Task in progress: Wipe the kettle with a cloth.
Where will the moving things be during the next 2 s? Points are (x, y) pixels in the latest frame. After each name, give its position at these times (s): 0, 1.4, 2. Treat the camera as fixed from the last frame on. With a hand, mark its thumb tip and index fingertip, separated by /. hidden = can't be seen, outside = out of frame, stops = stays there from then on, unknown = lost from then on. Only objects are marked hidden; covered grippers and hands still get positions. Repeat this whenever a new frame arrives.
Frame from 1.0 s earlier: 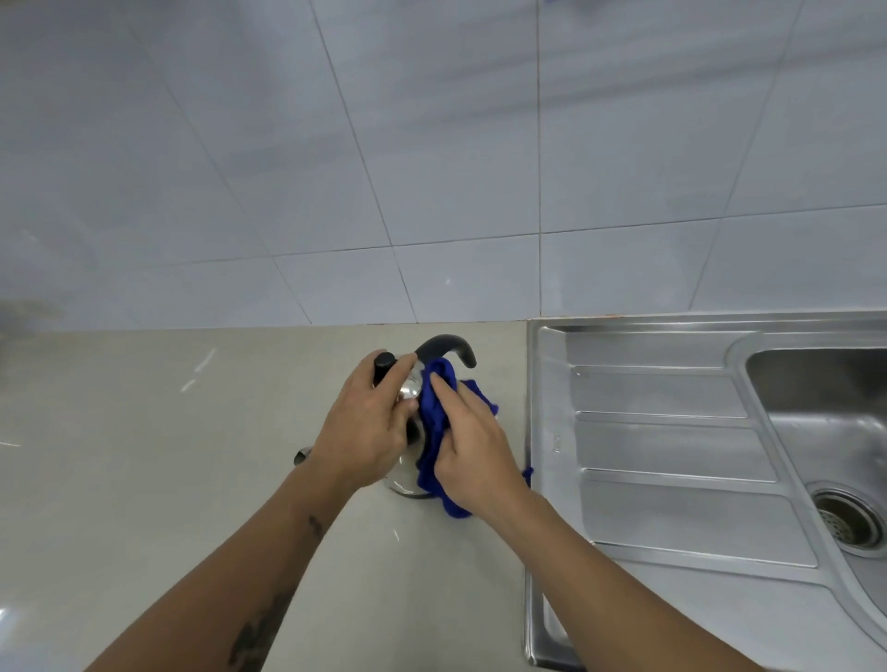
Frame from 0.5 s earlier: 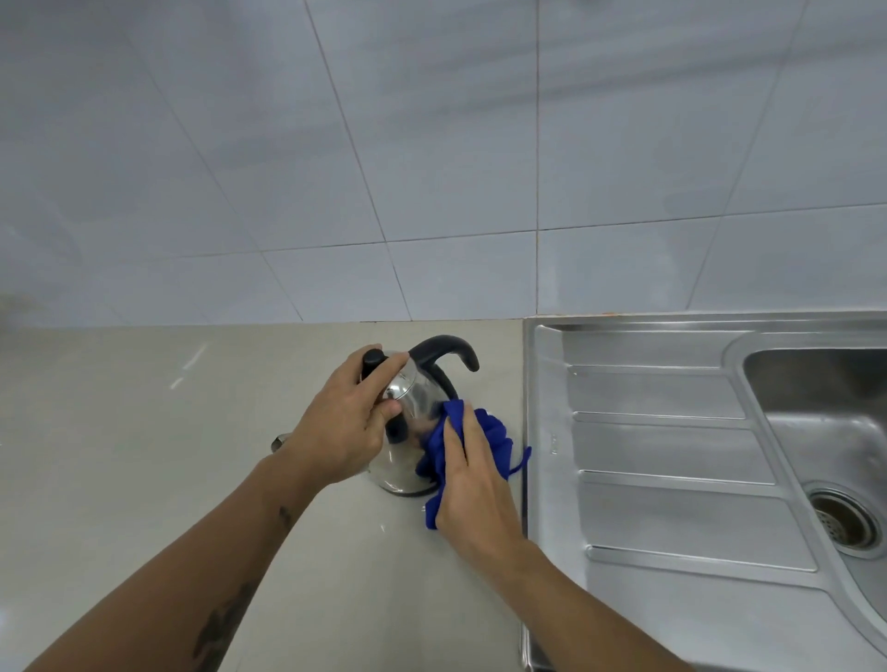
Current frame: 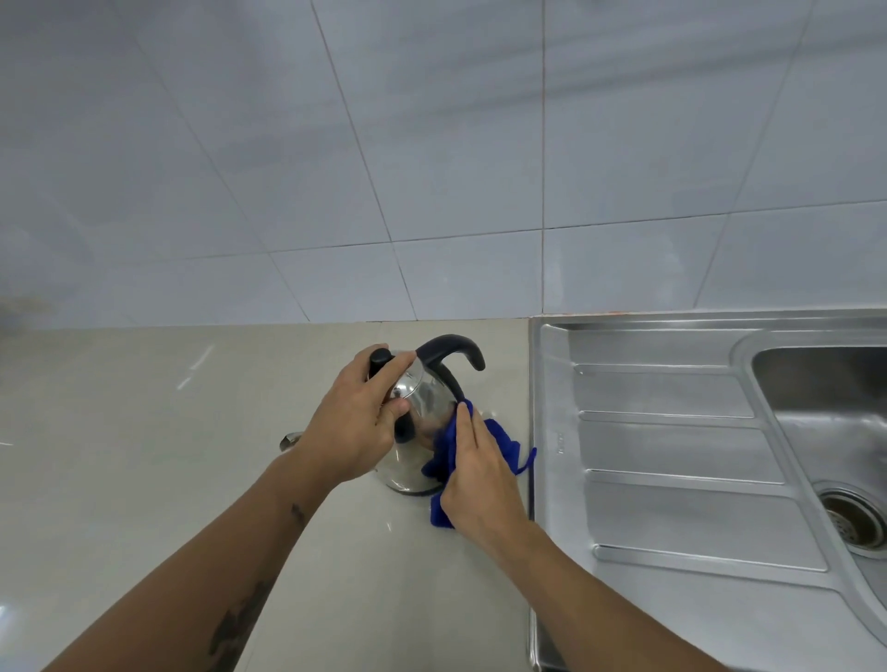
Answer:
steel gooseneck kettle with black handle: (412, 427) (418, 440) (403, 462)
left hand: (399, 396)/(408, 352) (423, 400)/(409, 351) (385, 435)/(410, 377)
right hand: (448, 475)/(466, 397) (456, 472)/(461, 408) (462, 441)/(452, 390)

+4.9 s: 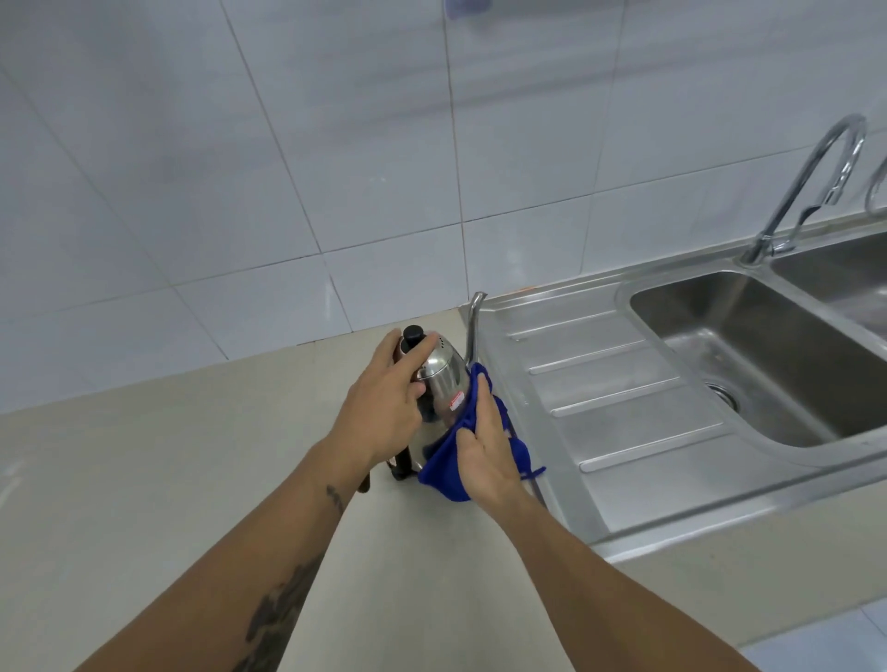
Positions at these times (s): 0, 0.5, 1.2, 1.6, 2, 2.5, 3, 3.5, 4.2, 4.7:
steel gooseneck kettle with black handle: (432, 409) (432, 407) (427, 404) (427, 402) (416, 401) (408, 391) (416, 393) stops
blue cloth: (468, 443) (471, 437) (457, 450) (467, 443) (455, 447) (522, 462) (604, 465) (594, 458) (600, 456) (600, 441)
left hand: (413, 380)/(432, 330) (424, 371)/(431, 325) (422, 367)/(421, 321) (417, 362)/(420, 321) (397, 368)/(417, 322) (424, 406)/(430, 357) (528, 430)/(535, 409) (588, 457)/(562, 417) (536, 429)/(543, 408) (386, 424)/(407, 402)
right hand: (462, 434)/(479, 372) (448, 464)/(483, 378) (451, 434)/(456, 371) (436, 443)/(470, 370) (453, 424)/(451, 366) (536, 435)/(522, 369) (629, 431)/(613, 392) (626, 433)/(612, 396) (608, 420)/(583, 387) (543, 414)/(520, 381)

